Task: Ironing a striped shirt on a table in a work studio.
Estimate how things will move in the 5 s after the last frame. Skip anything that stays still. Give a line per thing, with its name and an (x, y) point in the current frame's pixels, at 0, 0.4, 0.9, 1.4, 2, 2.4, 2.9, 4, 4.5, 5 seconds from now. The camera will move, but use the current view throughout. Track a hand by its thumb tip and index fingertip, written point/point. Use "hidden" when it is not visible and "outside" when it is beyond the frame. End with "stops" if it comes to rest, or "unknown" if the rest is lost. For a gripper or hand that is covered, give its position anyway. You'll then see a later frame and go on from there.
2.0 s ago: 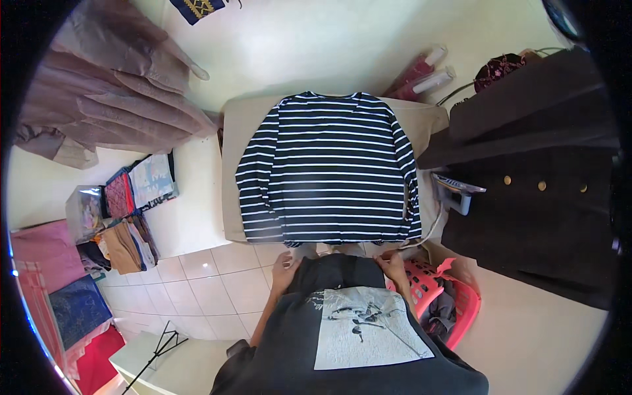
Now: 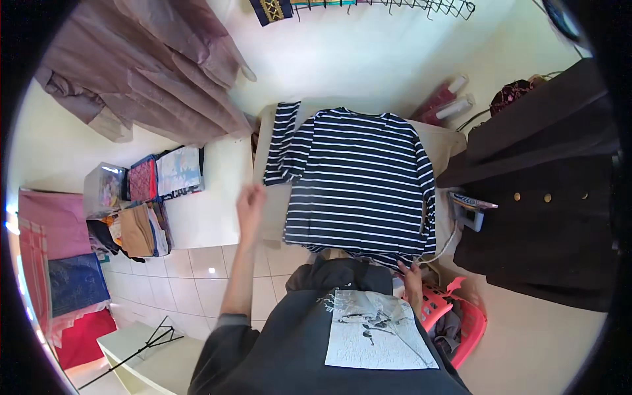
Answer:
blue and silver clothes iron: (470, 208) (470, 208) (470, 208) (470, 208) (470, 208) (470, 208) (470, 208) (394, 195) (402, 179) (385, 174)
left hand: (263, 195)/(264, 191) (296, 245)/(292, 245) (286, 244)/(287, 244) (288, 239)/(285, 238) (276, 241)/(274, 240) (286, 252)/(288, 250) (300, 227)/(299, 217) (342, 165)/(348, 146) stops
right hand: (398, 264)/(401, 260) (400, 272)/(407, 267) (406, 274)/(413, 269) (406, 274)/(409, 271) (408, 274)/(411, 274) (406, 277)/(406, 273) (437, 253)/(449, 250) (406, 200)/(415, 200) (398, 186)/(411, 180) (385, 182)/(395, 173)

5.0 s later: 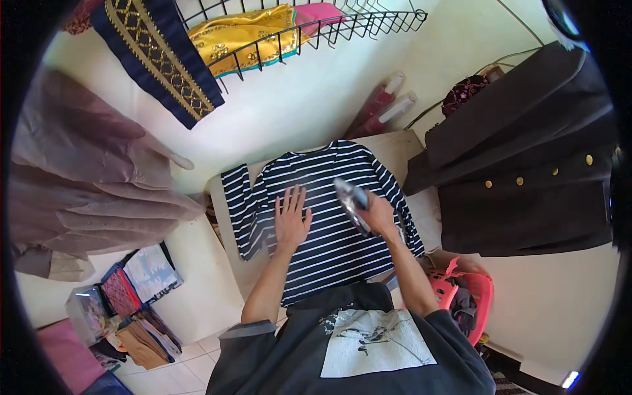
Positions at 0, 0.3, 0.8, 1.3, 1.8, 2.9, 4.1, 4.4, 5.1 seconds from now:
navy and white striped shirt: (326, 217) (326, 217) (326, 217) (326, 217) (315, 229) (324, 220) stops
blue and silver clothes iron: (354, 204) (342, 218) (353, 213) (315, 205) (300, 196) (318, 273) (368, 241) (366, 229) (360, 192)
left hand: (309, 210)/(304, 188) (305, 209)/(303, 189) (291, 205)/(286, 185) (272, 196)/(269, 179) (258, 167)/(253, 166) (288, 205)/(286, 187) unknown
right hand: (356, 211)/(362, 198) (353, 221)/(352, 205) (356, 219)/(359, 205) (322, 213)/(323, 198) (306, 199)/(308, 186) (330, 285)/(321, 275) (375, 248)/(377, 232) (374, 235)/(378, 222) (364, 194)/(371, 184)

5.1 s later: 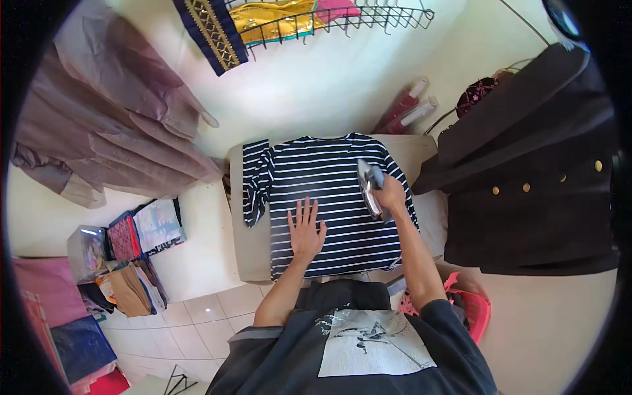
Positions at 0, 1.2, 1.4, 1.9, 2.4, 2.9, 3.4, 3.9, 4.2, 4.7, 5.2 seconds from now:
blue and silver clothes iron: (371, 186) (349, 182) (336, 186) (318, 210) (327, 239) (385, 227) (380, 204) (378, 220) (378, 189) (352, 212) (346, 254)
left hand: (322, 222)/(315, 201) (323, 221)/(314, 200) (321, 221)/(310, 200) (303, 232)/(289, 212) (294, 238)/(286, 217) (291, 237)/(284, 217) stops
right hand: (374, 188)/(383, 180) (357, 190)/(360, 177) (346, 193)/(348, 178) (333, 215)/(333, 201) (344, 244)/(341, 233) (383, 238)/(390, 225) (376, 209)/(385, 200) (372, 227)/(382, 213) (373, 196)/(382, 190) (354, 219)/(356, 207) (361, 254)/(354, 243)

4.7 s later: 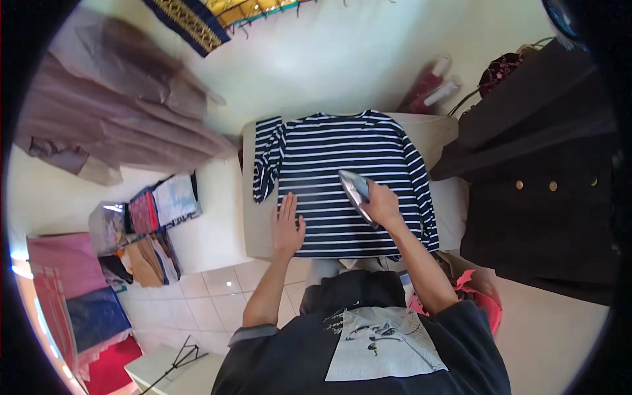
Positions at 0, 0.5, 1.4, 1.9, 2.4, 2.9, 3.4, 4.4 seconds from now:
navy and white striped shirt: (334, 188) (334, 188) (338, 191) (347, 192) stops
blue and silver clothes iron: (357, 195) (350, 238) (352, 239) (346, 249) (396, 233) (463, 199) (457, 211) (457, 214)
left hand: (299, 218)/(292, 197) (287, 239)/(270, 228) (286, 257)/(289, 258) (284, 256)/(285, 256) (284, 258)/(285, 258) (286, 258)/(287, 256) (272, 251)/(260, 246) (224, 174)/(225, 173)
right hand: (364, 201)/(367, 190) (370, 239)/(363, 227) (370, 241)/(359, 221) (360, 249)/(352, 234) (405, 238)/(408, 225) (462, 205)/(458, 206) (448, 215)/(449, 212) (317, 122)/(319, 109)

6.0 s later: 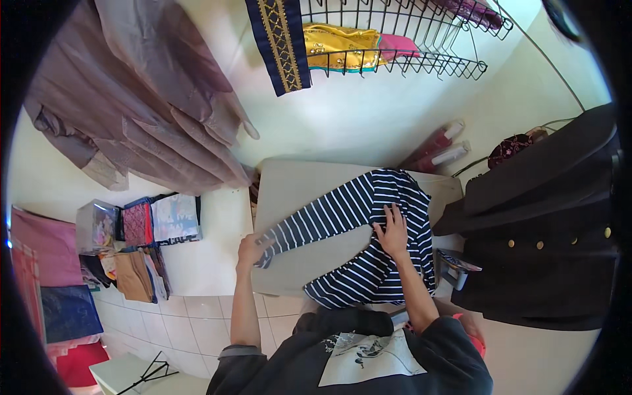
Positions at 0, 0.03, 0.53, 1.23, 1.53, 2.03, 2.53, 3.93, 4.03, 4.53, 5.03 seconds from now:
navy and white striped shirt: (380, 247) (380, 247) (386, 243) (394, 244) (394, 244) (394, 244) (391, 246) (385, 244) (386, 243) (387, 240) (381, 253)
blue and silver clothes iron: (456, 268) (456, 268) (456, 268) (460, 267) (431, 235) (346, 211) (311, 225) (335, 211) (325, 216) (249, 254) (289, 238)
left hand: (272, 245)/(262, 241) (271, 244)/(263, 240) (265, 239)/(256, 226) (281, 233)/(266, 217) unknown
right hand: (375, 224)/(386, 206) (375, 224)/(386, 206) (352, 246)/(354, 228) (450, 267)/(460, 266) (435, 235)/(440, 229) (359, 209)/(364, 200) (329, 222)/(334, 212) (350, 215)/(357, 204) (342, 219)/(349, 209) (268, 252)/(269, 242) (312, 240)/(313, 229)

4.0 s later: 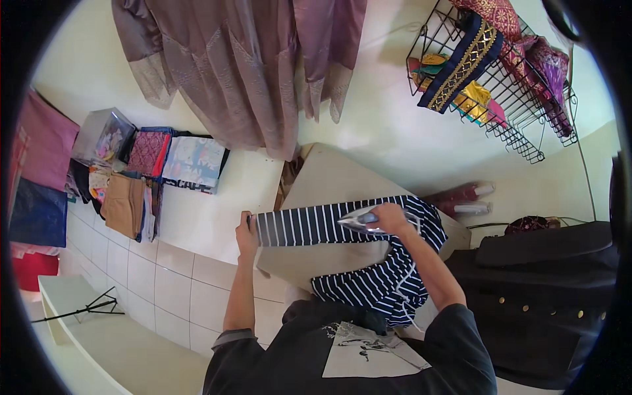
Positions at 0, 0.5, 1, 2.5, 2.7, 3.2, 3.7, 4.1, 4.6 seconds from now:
navy and white striped shirt: (398, 264) (401, 262) (391, 271) (388, 268) (388, 268) (388, 268) (381, 263) (382, 266) (351, 262)
blue and silver clothes iron: (363, 220) (281, 231) (326, 229) (457, 266) (477, 300) (463, 313) (460, 317) stops
left hand: (254, 216)/(251, 215) (251, 217)/(250, 218) (249, 217)/(247, 217) (288, 223)/(288, 204) (306, 233)/(310, 215) (392, 224)/(399, 219) (415, 224)/(429, 212) (398, 207)/(402, 206) (259, 180)/(267, 176)
right hand: (366, 228)/(374, 220) (285, 234)/(289, 224) (331, 237)/(336, 227) (423, 261)/(421, 257) (451, 294)/(448, 292) (438, 308)/(436, 305) (426, 312)/(432, 315) (402, 294)/(409, 298) (436, 287)/(445, 280)

